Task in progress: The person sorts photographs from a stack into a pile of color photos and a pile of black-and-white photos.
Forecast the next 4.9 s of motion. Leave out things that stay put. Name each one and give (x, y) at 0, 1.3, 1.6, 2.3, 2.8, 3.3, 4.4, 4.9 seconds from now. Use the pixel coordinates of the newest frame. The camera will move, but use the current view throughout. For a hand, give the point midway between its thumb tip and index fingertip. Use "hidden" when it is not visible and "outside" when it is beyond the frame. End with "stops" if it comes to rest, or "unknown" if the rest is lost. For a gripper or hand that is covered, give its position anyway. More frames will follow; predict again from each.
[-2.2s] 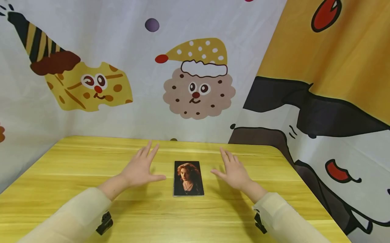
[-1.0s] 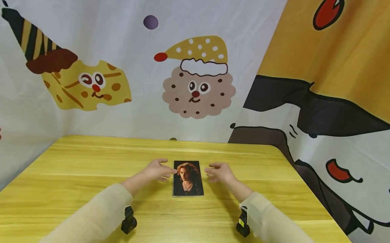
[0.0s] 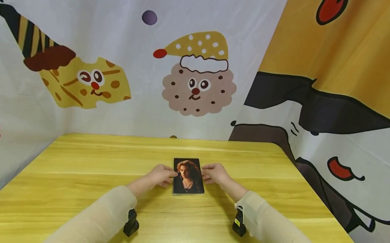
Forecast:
color portrait photo of a red-haired woman: (188, 175) (190, 170) (189, 168) (188, 166) (183, 165) (170, 165) (151, 170) (152, 176)
left hand: (176, 174) (176, 167) (176, 165) (175, 164) (169, 163) (157, 163) (138, 167) (137, 167)
right hand: (203, 171) (203, 165) (202, 164) (201, 163) (195, 163) (184, 162) (166, 167) (171, 167)

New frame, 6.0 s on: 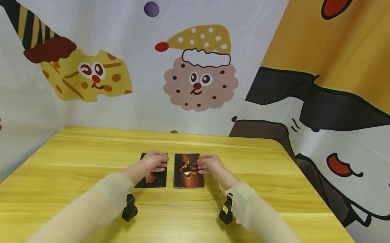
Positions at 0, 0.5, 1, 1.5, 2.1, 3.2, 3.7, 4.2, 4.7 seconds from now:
color photo of a couple at orange sunset: (188, 171) (188, 171) (188, 171) (190, 169) (190, 166) (186, 162) (179, 162) (171, 162) (165, 161)
left hand: (169, 158) (173, 163) (174, 165) (174, 163) (175, 161) (171, 157) (165, 157) (158, 157) (152, 157)
right hand: (198, 160) (203, 163) (203, 162) (204, 161) (203, 161) (197, 159) (191, 158) (185, 158) (180, 158)

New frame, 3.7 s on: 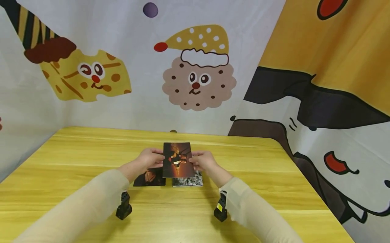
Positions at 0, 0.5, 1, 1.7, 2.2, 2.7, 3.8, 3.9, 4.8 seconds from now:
color photo of a couple at orange sunset: (178, 160) (171, 160) (165, 160) (155, 162) (153, 166) stops
left hand: (165, 156) (157, 156) (151, 156) (141, 158) (139, 161) (136, 160) (161, 157) (163, 157) (173, 162)
right hand: (190, 157) (184, 157) (179, 157) (170, 158) (168, 162) (167, 162) (190, 157) (192, 158) (201, 161)

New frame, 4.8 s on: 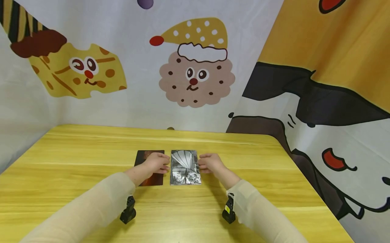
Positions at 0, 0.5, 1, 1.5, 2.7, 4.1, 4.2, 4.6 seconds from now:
black-and-white photo with fan-like canopy: (185, 167) (185, 167) (185, 165) (187, 163) (199, 160) (217, 165) (218, 166) (218, 169)
left hand: (170, 161) (172, 161) (171, 159) (173, 157) (186, 153) (204, 160) (204, 160) (202, 156)
right hand: (199, 159) (199, 159) (199, 159) (199, 158) (212, 154) (229, 160) stops

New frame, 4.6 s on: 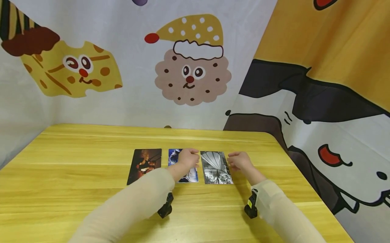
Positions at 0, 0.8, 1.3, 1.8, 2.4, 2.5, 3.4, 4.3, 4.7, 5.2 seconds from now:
blue and purple color photo: (183, 165) (183, 165) (183, 165) (182, 165) (183, 163) (183, 163) (185, 157) (174, 155) (166, 155) (157, 157)
left hand: (199, 155) (171, 152) (167, 160) (168, 159) (170, 156) (171, 156) (172, 155) (160, 151) (152, 151) (144, 153)
right hand: (228, 159) (206, 156) (199, 157) (197, 156) (197, 156) (197, 156) (196, 157) (186, 153) (179, 153) (171, 154)

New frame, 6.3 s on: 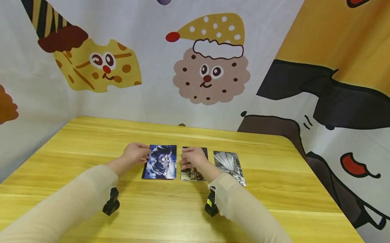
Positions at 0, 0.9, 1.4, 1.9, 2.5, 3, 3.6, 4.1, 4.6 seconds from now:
color photo of an outdoor scene with trees: (195, 164) (195, 164) (195, 164) (204, 161) (205, 158) (205, 155) (204, 153) (200, 154) (194, 154)
left hand: (150, 151) (182, 153) (183, 155) (184, 156) (183, 154) (185, 154) (184, 153) (180, 152) (174, 150)
right hand: (182, 154) (208, 155) (211, 155) (211, 155) (211, 154) (210, 154) (208, 155) (204, 155) (199, 152)

